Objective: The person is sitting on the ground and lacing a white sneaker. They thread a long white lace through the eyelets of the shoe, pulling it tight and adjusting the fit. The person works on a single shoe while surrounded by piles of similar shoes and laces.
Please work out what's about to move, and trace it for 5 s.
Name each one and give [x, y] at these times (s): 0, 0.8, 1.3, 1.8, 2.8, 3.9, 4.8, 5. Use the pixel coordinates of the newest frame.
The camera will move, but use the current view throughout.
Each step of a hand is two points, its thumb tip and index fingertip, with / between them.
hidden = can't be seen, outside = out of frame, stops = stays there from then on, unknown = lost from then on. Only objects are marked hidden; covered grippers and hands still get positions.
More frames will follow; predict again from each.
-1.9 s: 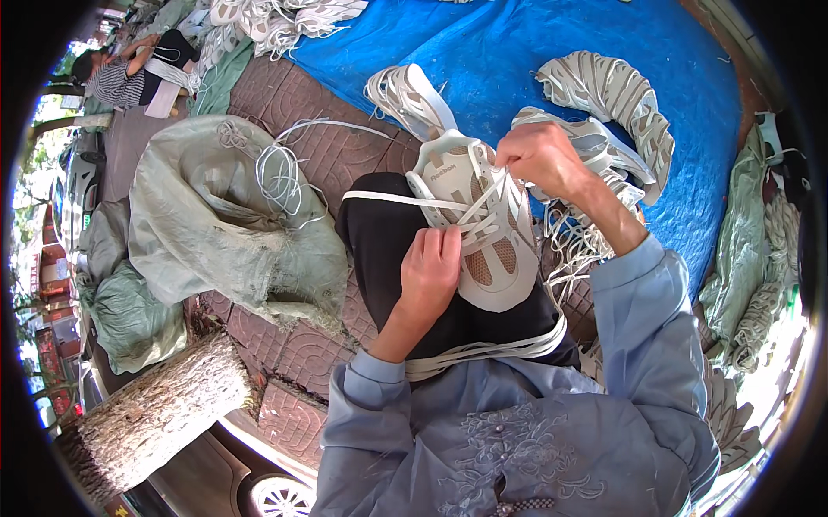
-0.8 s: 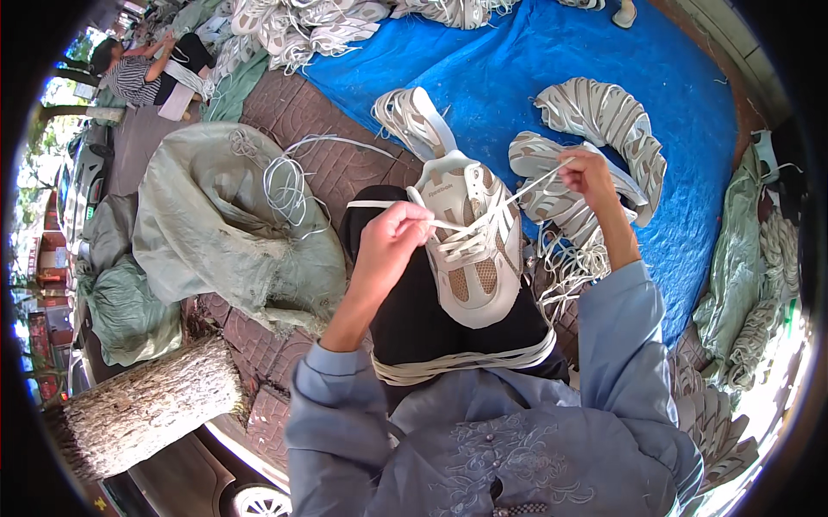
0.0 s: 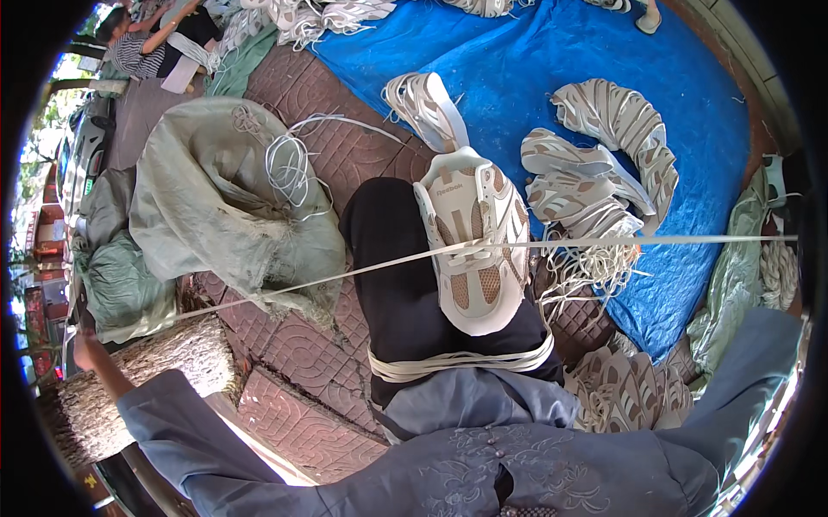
long flat white shoelace: [468, 247] [458, 239] [464, 261] [470, 264] [471, 258] [465, 257] [480, 244] [475, 246]
left hand: [82, 328]/[84, 339] [430, 230]/[430, 228] [439, 266]/[441, 264] [437, 266]/[439, 256] [467, 226]/[468, 223] [457, 239]/[462, 234] [167, 225]/[168, 214] [217, 202]/[203, 193]

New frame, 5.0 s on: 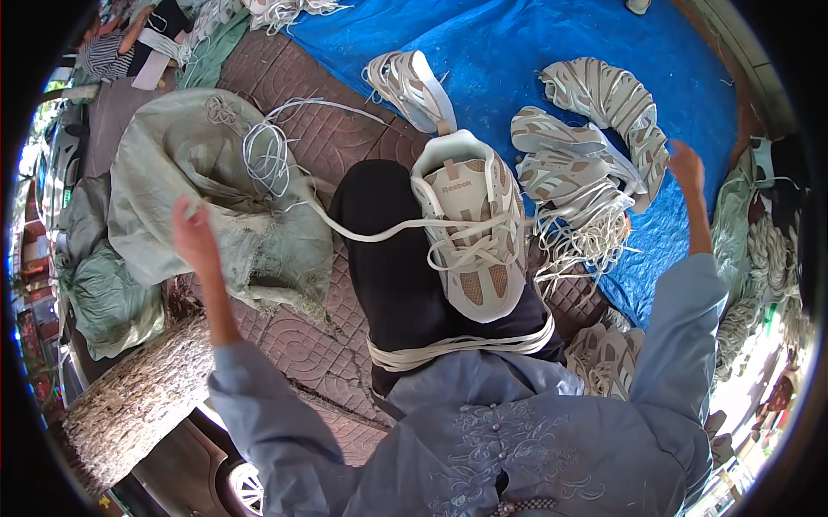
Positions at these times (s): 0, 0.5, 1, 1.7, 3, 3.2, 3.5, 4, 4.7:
left hand: [203, 205]/[189, 197] [424, 238]/[427, 232] [431, 239]/[433, 222] [416, 222]/[421, 214] [310, 242]/[312, 223] [323, 211]/[331, 198] [175, 215]/[182, 205] [108, 303]/[111, 299] [115, 295]/[116, 286]
right hand: [665, 159]/[665, 144] [492, 226]/[480, 220] [551, 167]/[542, 163] [516, 259]/[499, 221] [534, 221]/[533, 203] [531, 176]/[507, 172] [583, 181]/[571, 172] [576, 196]/[576, 171] [554, 193]/[550, 184]

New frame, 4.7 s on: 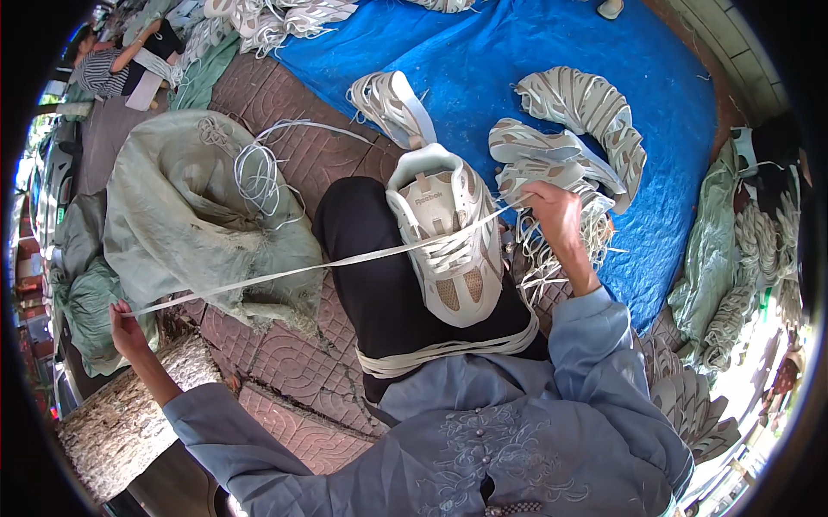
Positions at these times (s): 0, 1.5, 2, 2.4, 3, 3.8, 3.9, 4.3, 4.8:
left hand: [112, 310]/[113, 302] [410, 246]/[410, 245] [419, 255]/[422, 233] [426, 236]/[416, 240] [446, 221]/[443, 220] [452, 223]/[454, 226] [452, 223]/[454, 226] [451, 224]/[452, 225] [443, 233]/[445, 227]
right hand: [528, 197]/[524, 189] [455, 255]/[440, 235] [457, 243]/[451, 234] [478, 235]/[476, 227] [484, 230]/[482, 223] [472, 231]/[478, 229] [471, 231]/[478, 229] [475, 231]/[478, 223] [464, 232]/[468, 225]

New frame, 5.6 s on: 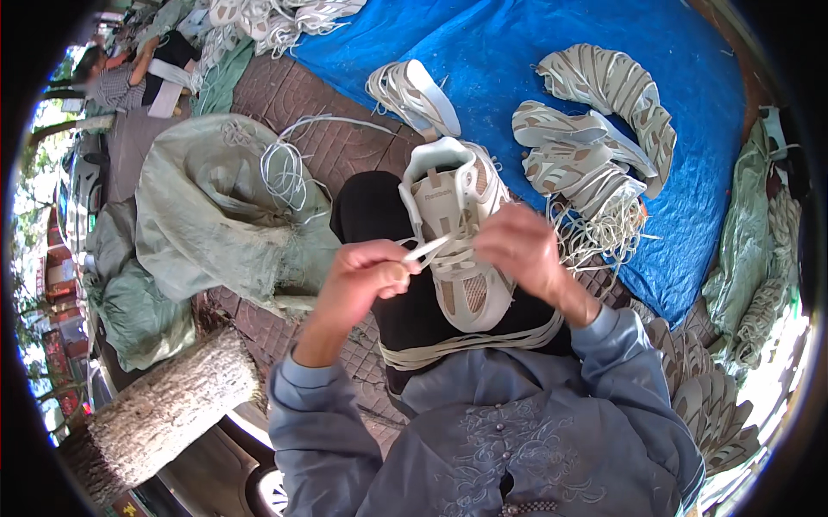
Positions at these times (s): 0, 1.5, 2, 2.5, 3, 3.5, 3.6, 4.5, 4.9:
long flat white shoelace: [446, 246] [460, 220] [462, 224] [462, 223] [463, 220] [464, 218] [460, 220] [461, 222] [444, 217]
left hand: [404, 265]/[415, 265] [428, 237]/[427, 226] [432, 222]/[434, 206] [415, 217]/[417, 212] [358, 215]/[360, 212] [356, 199]/[362, 183] [348, 184]/[357, 161] [430, 176]/[431, 156] [383, 166]/[415, 162]
right hand: [479, 252]/[478, 241] [492, 199]/[483, 198] [502, 228]/[488, 220] [503, 240]/[504, 231] [493, 213]/[501, 211] [522, 192]/[505, 164] [531, 183]/[512, 156] [510, 176]/[515, 175] [462, 211]/[441, 158]

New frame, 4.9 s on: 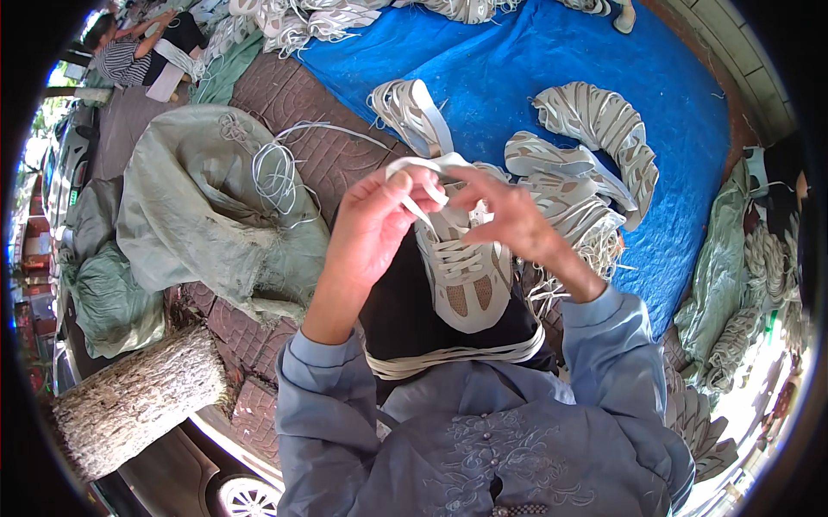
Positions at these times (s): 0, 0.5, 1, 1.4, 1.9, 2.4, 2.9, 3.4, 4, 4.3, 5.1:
long flat white shoelace: [446, 233] [451, 249] [458, 244] [459, 242] [461, 248] [454, 252] [455, 253] [453, 253] [449, 258] [450, 259] [408, 252]
left hand: [400, 177]/[429, 177] [189, 173]/[200, 160] [136, 254]/[140, 248] [324, 209]/[332, 199] [433, 239]/[443, 223] [429, 240]/[435, 231] [431, 245]/[438, 233] [430, 247]/[435, 231] [432, 239]/[434, 227] [437, 234]/[436, 230] [371, 252]/[371, 244]
right hand: [460, 229]/[445, 178] [675, 115]/[665, 88] [764, 185]/[758, 177] [496, 224]/[497, 220] [485, 226]/[486, 224] [469, 235]/[469, 232] [464, 231]/[465, 231] [465, 226]/[461, 226] [458, 233]/[455, 228] [452, 238]/[443, 227] [437, 245]/[441, 242]

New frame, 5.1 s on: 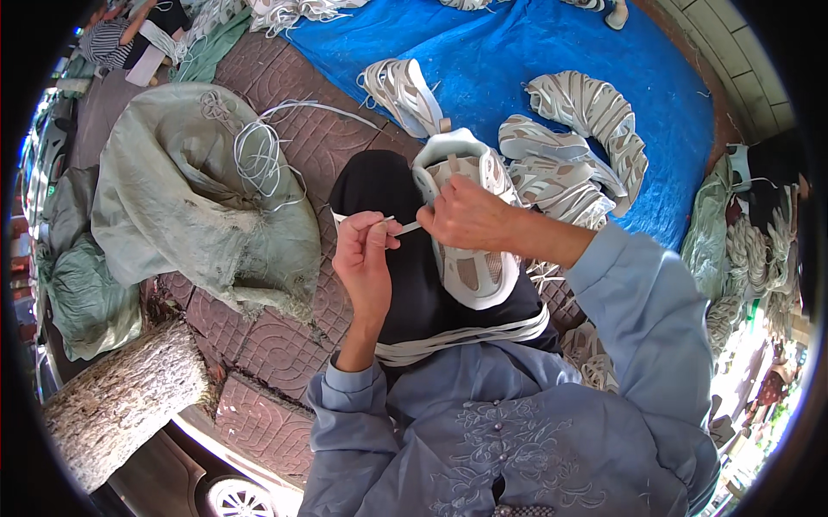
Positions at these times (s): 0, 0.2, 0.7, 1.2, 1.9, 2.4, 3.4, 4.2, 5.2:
long flat white shoelace: [417, 226] [410, 232] [466, 230] [469, 237] [465, 236] [456, 239] [458, 240] [467, 240] [472, 233]
left hand: [378, 224]/[378, 216] [386, 221]/[387, 210] [446, 200]/[449, 195] [456, 227]/[457, 225] [442, 218]/[444, 214] [427, 227]/[431, 220] [432, 224]/[440, 217] [450, 222]/[460, 214] [446, 215]/[456, 201]
right hand: [444, 220]/[449, 217] [439, 238]/[444, 231] [481, 208]/[480, 203] [471, 216]/[471, 210] [470, 220]/[471, 211] [467, 222]/[468, 217] [466, 228]/[465, 221] [474, 231]/[476, 225] [497, 222]/[496, 216]

